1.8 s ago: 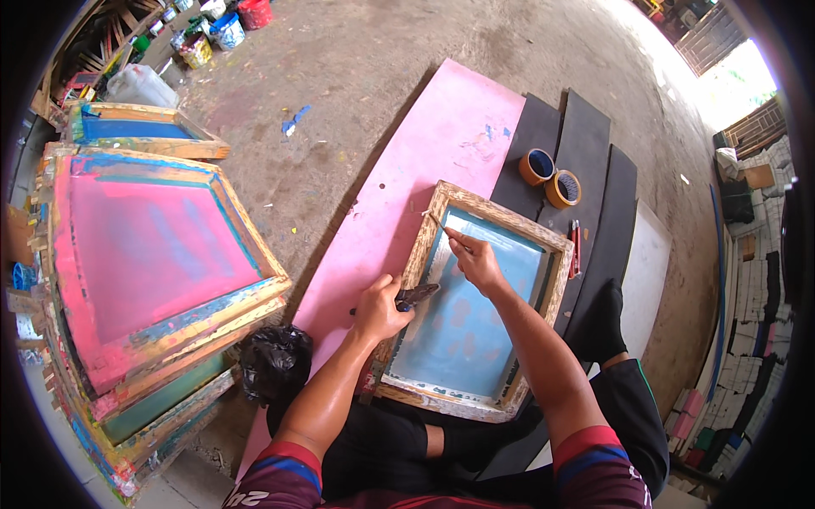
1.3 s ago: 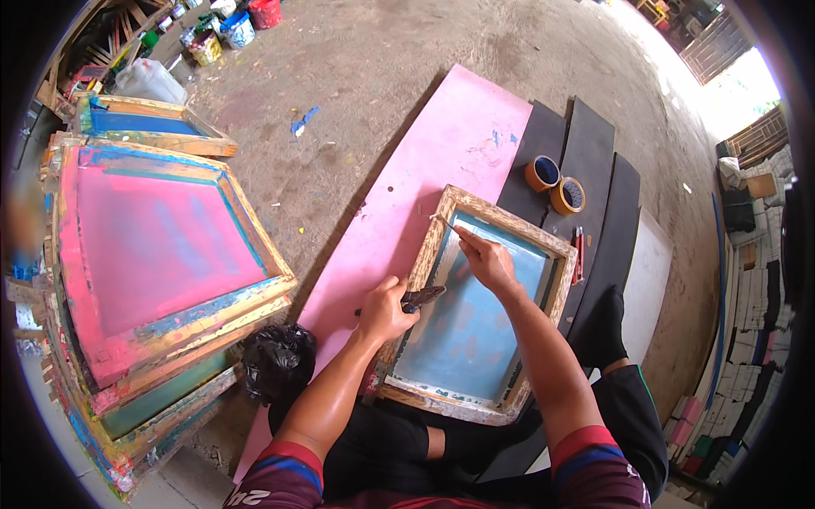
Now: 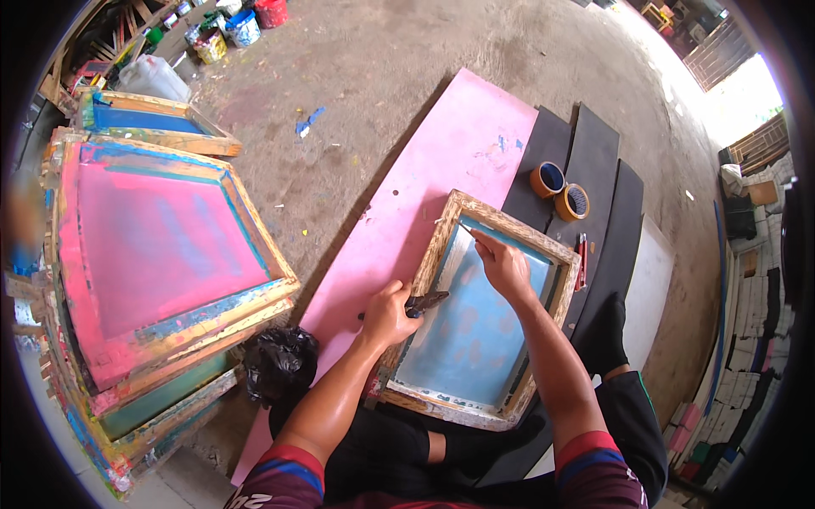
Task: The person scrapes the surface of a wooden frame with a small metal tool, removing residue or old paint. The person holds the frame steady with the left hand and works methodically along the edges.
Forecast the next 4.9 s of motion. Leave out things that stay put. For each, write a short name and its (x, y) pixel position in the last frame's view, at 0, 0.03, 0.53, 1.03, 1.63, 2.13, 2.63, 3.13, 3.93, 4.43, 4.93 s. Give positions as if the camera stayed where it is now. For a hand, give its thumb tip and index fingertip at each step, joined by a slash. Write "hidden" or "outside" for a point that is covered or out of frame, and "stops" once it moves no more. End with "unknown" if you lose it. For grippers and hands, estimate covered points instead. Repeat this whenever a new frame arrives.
small thin metal tool: (470, 233) (471, 231) (463, 222) (457, 220) (466, 228) (464, 224) (461, 226) (469, 218) (462, 219) (462, 218) (466, 223)
right hand: (475, 243)/(471, 231) (476, 242)/(472, 229) (470, 237)/(468, 220) (467, 236)/(461, 219) (464, 233)/(461, 220) (469, 237)/(465, 222) (467, 229)/(460, 220) (479, 227)/(473, 218) (474, 231)/(468, 219) (471, 240)/(464, 220) (470, 234)/(465, 221)

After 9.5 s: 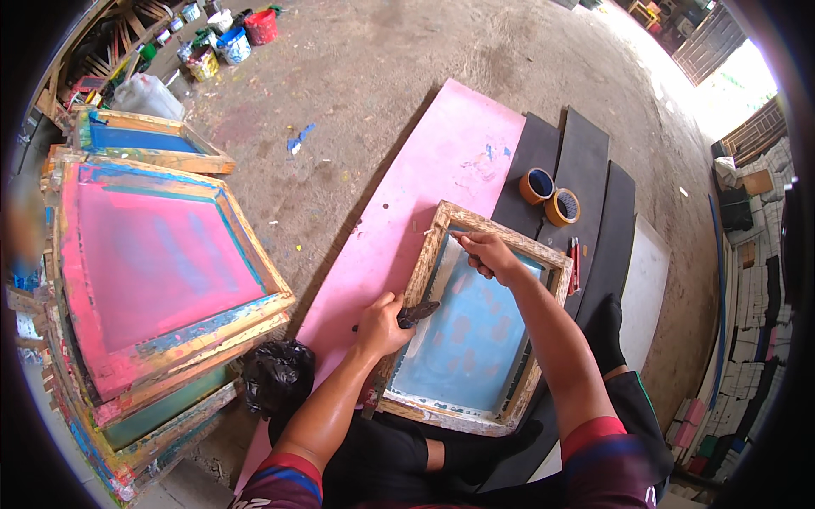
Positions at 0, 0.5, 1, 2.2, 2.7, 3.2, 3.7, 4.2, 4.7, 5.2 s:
small thin metal tool: (458, 241) (449, 229) (454, 233) (455, 228) (447, 226) (449, 227) (460, 230) (455, 232) stops

